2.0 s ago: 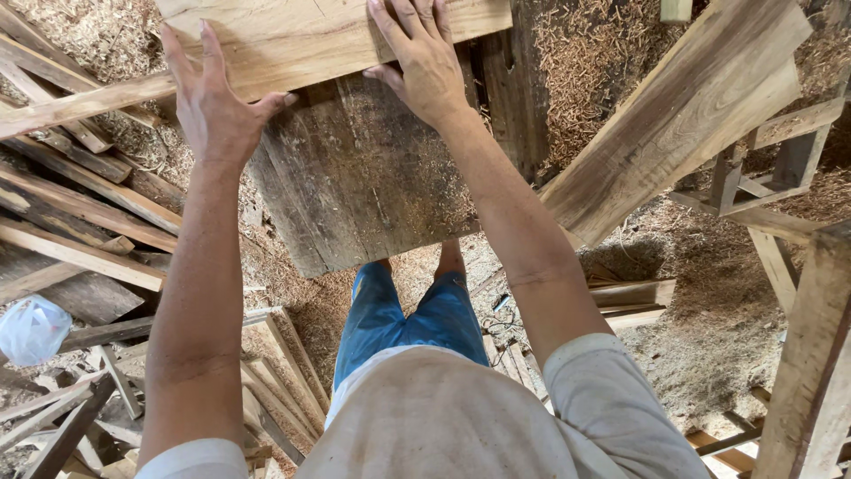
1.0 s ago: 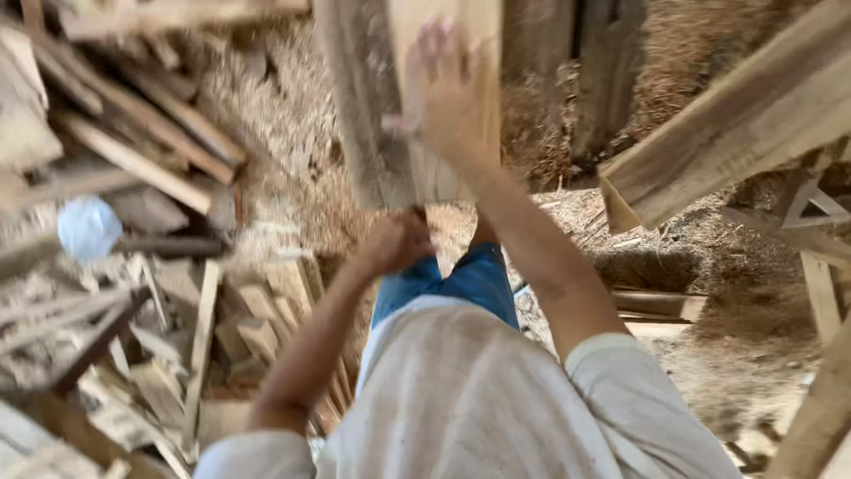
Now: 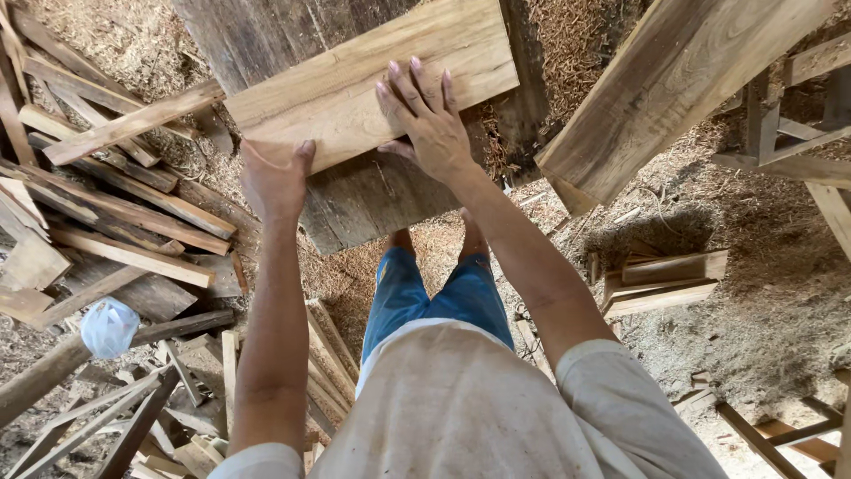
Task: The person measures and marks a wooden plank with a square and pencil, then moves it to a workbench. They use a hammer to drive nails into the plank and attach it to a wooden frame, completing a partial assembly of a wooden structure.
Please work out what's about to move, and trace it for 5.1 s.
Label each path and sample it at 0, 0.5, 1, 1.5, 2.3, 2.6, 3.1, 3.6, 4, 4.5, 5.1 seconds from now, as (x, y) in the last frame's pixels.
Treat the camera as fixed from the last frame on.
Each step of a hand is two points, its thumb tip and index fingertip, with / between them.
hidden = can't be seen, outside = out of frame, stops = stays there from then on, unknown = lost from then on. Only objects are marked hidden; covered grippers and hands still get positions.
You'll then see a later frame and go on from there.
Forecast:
light honey-colored wooden plank: (372, 84) (369, 81) (363, 70) (352, 60) (343, 39) (339, 31) (329, 23) (324, 12) (321, 3) (322, 108) (709, 51)
left hand: (319, 134)/(233, 133) (316, 125)/(225, 120) (310, 113)/(238, 114) (301, 98)/(239, 97) (291, 69)/(230, 75) (287, 61)/(221, 66) (276, 40)/(202, 44) (266, 27)/(198, 30) (259, 15)/(194, 16) (249, 151)/(203, 141) (395, 150)/(399, 144)
right hand: (376, 151)/(380, 82) (373, 147)/(378, 80) (370, 139)/(374, 65) (364, 125)/(372, 52) (348, 103)/(345, 14) (347, 98)/(341, 6) (347, 82)/outside (341, 67)/outside (335, 50)/outside (367, 124)/(376, 70) (785, 173)/(774, 144)

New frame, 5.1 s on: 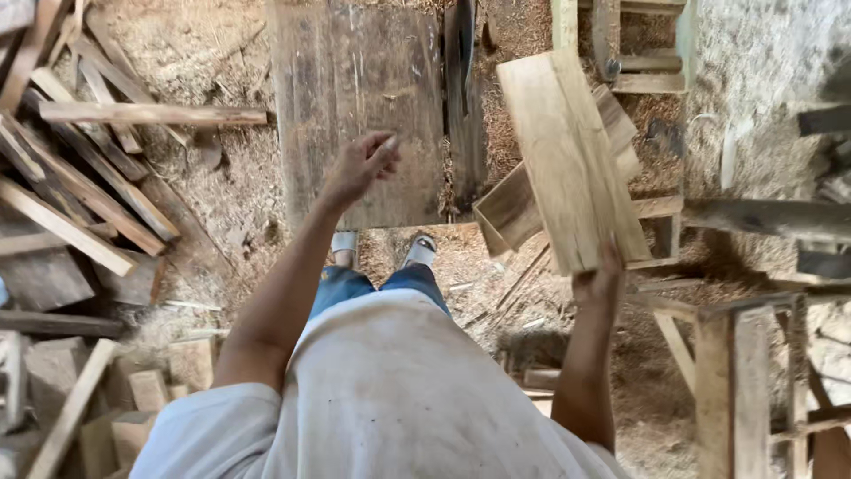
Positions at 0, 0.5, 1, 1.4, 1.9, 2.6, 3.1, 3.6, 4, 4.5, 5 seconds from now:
light honey-colored wooden plank: (572, 160) (545, 10) (736, 265) outside outside hidden hidden hidden hidden hidden hidden
dark brown streaked wooden plank: (516, 202) (516, 202) (516, 202) (516, 202) (516, 202) (562, 230) (515, 231) (368, 185) (368, 176) (365, 144) (369, 134)
left hand: (388, 144)/(388, 151) (305, 287)/(300, 285) (364, 274)/(362, 271) (383, 286)/(383, 276) (424, 317)/(419, 310) (533, 261)/(519, 188) (406, 303)/(420, 230) (267, 262)/(263, 190) (288, 258)/(269, 187) (292, 165)/(249, 153) (306, 140)/(252, 108)
right hand: (608, 233)/(606, 224) (589, 56)/(596, 47) (686, 325)/(683, 313) outside outside outside (498, 286)/(485, 273) (366, 213)/(363, 210) (371, 203)/(367, 195) (375, 199)/(390, 178) (386, 167)/(402, 135)

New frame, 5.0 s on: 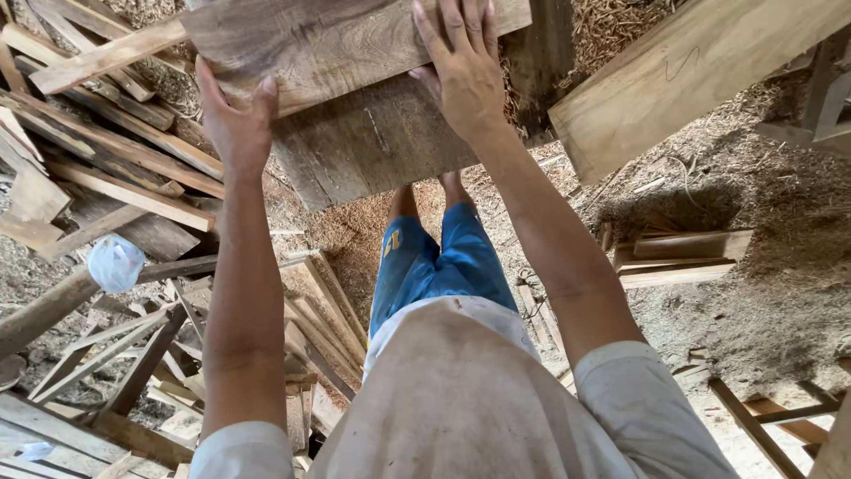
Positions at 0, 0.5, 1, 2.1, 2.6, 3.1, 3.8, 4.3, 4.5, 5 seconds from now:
dark brown streaked wooden plank: (356, 40) (360, 30) (355, 23) (353, 16) (343, 1) (293, 16) (330, 134) (353, 46) (359, 27) (362, 12)
left hand: (279, 70)/(187, 44) (281, 68)/(186, 34) (280, 55)/(180, 25) (276, 50)/(176, 13) (267, 21)/outside (260, 37)/(162, 2) (284, 109)/(184, 34) (295, 118)/(190, 95) (306, 98)/(186, 59) (311, 76)/(184, 32)
right hand: (409, 63)/outside (412, 56)/outside (410, 49)/outside (407, 43)/outside (401, 22)/outside unknown

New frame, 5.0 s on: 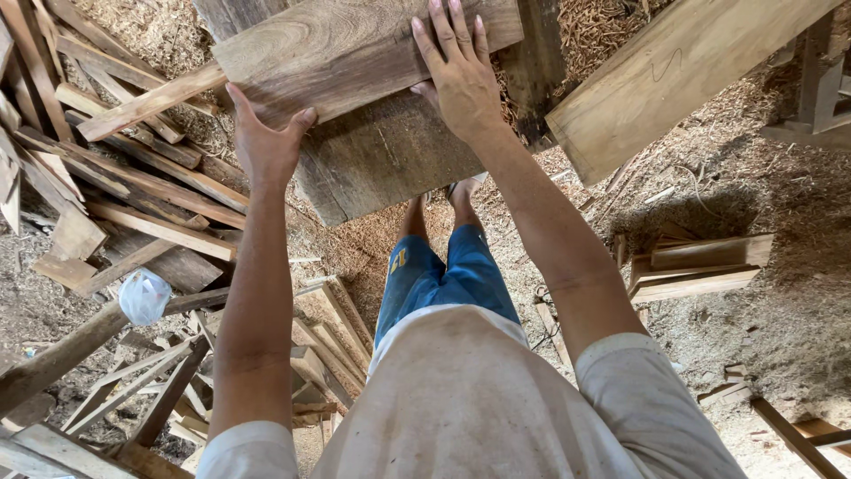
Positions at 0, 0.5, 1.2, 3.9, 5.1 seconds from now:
dark brown streaked wooden plank: (368, 48) (367, 47) (365, 39) outside outside
right hand: (407, 84)/(412, 10) (403, 81)/(411, 11) (401, 70)/(407, 0) outside unknown

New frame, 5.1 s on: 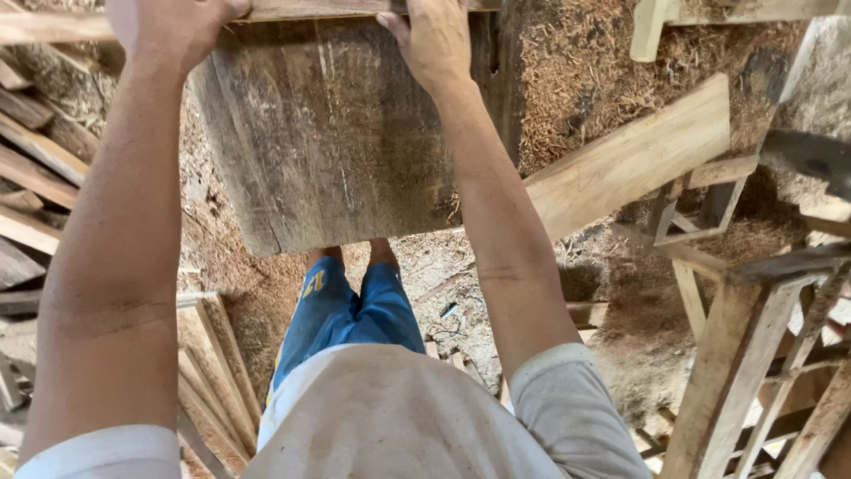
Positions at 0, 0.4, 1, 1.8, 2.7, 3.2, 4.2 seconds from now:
dark brown streaked wooden plank: (326, 5) (293, 200) (463, 403) outside hidden hidden hidden
pale wooden plank with pencil squiggle: (628, 162) (628, 162) (628, 162) (628, 162) (548, 201) (455, 270) (344, 110)
left hand: outside (251, 160)/(234, 159) (460, 332)/(440, 324) (445, 434)/(438, 413) (532, 253)/(517, 252) (330, 315)/(331, 280) (272, 148)/(164, 78)

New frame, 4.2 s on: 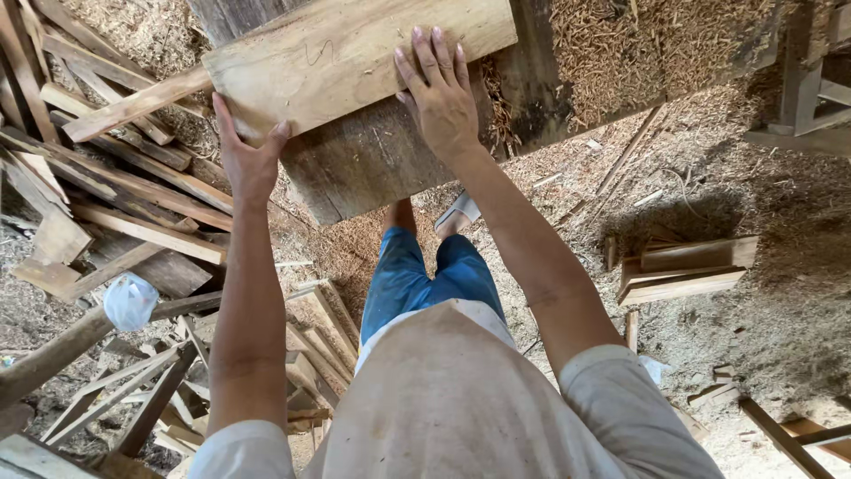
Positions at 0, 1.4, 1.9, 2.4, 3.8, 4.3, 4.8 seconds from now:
pale wooden plank with pencil squiggle: (359, 56) (352, 35) (345, 22) (333, 8) outside outside outside
left hand: (300, 110)/(201, 70) (297, 93)/(196, 52) (292, 71)/(184, 37) (286, 59)/(174, 20) (246, 10)/(198, 5) unknown
right hand: (392, 85)/(391, 39) (392, 64)/(391, 22) (389, 48)/(386, 6) (388, 36)/outside outside outside outside

